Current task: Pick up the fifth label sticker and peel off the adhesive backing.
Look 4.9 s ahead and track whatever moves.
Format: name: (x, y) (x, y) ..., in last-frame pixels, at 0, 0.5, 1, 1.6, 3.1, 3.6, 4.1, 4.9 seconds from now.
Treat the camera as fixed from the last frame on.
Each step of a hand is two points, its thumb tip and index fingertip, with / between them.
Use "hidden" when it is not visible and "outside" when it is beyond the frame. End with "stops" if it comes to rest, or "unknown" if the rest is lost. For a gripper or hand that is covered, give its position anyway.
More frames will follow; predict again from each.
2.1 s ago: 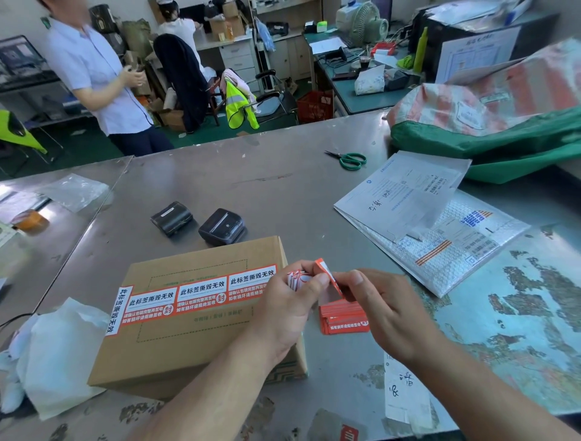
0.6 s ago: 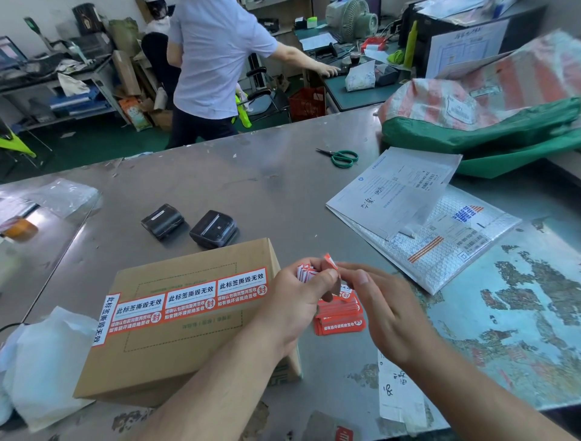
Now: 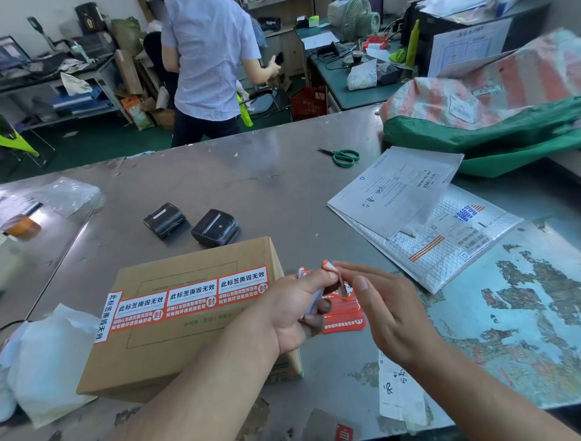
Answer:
red and white label sticker: (335, 277) (348, 288) (352, 298) (337, 292) (334, 274) (346, 269) (323, 273) (301, 281)
bunch of sticker backing papers: (307, 282) (319, 281) (324, 291) (306, 287) (266, 271) (256, 279) (276, 277) (259, 278)
left hand: (339, 277)/(338, 278) (354, 278)/(346, 290) (357, 287)/(348, 296) (338, 288)/(334, 296) (260, 255)/(267, 246) (268, 260)/(278, 247) (307, 253)/(308, 281) (287, 264)/(282, 285)
right hand: (359, 274)/(328, 269) (375, 253)/(340, 281) (350, 265)/(335, 286) (343, 271)/(341, 287) (366, 262)/(364, 272) (368, 253)/(366, 274) (339, 277)/(341, 288) (314, 273)/(318, 290)

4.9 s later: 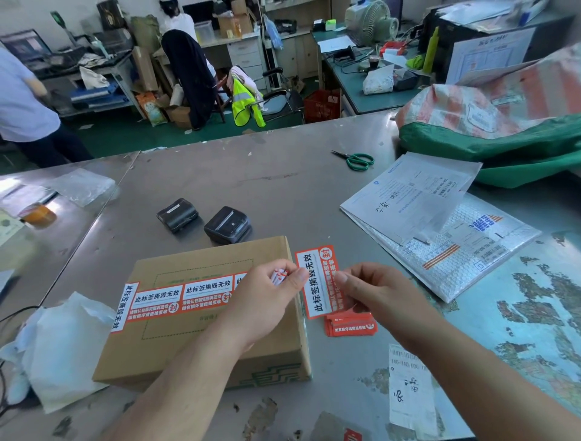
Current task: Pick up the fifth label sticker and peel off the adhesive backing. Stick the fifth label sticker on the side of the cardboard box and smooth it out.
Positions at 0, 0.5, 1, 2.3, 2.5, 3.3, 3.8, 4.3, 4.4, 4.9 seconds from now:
red and white label sticker: (320, 281) (314, 260) (298, 273) (296, 273) (297, 272) (295, 275) (293, 277) stops
bunch of sticker backing papers: (279, 276) (241, 269) (253, 280) (265, 287) (265, 287) hidden hidden (262, 282) (262, 282) (256, 291)
left hand: (307, 263)/(301, 284) (264, 262)/(262, 255) (271, 276)/(270, 267) (287, 284)/(283, 254) (288, 284)/(287, 253) (292, 293)/(286, 248) (293, 294)/(288, 250) (294, 293)/(288, 252) (294, 293)/(289, 252) (277, 284)/(275, 263)
right hand: (334, 274)/(337, 292) (329, 256)/(326, 272) (311, 267)/(309, 277) (307, 270)/(309, 279) (307, 270)/(307, 280) (305, 279)/(307, 290) (296, 283)/(300, 297) (294, 290)/(307, 310) (294, 296)/(305, 314) (293, 274)/(302, 299)

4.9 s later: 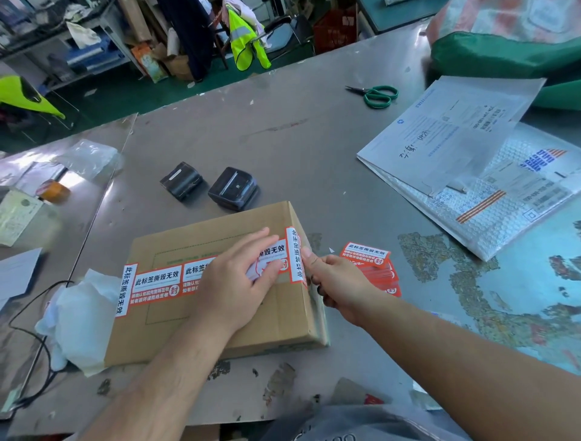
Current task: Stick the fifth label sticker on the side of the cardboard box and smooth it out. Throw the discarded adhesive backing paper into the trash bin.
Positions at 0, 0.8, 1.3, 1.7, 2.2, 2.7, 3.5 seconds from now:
red and white label sticker: (296, 255) (291, 254) (289, 255) (291, 257) (284, 251) (287, 264) (168, 330)
bunch of sticker backing papers: (256, 268) (243, 262) (240, 262) (241, 261) (240, 262) (230, 258) outside
left hand: (279, 260)/(276, 235) (258, 247)/(257, 236) (256, 246)/(257, 240) (255, 246)/(258, 244) (254, 247)/(257, 247) (238, 254)/(246, 237) outside
right hand: (300, 244)/(312, 270) (294, 253)/(311, 270) (291, 257)/(313, 271) (282, 213)/(301, 236) (284, 263)/(304, 277) (285, 228)/(300, 260) (46, 375)/(65, 390)

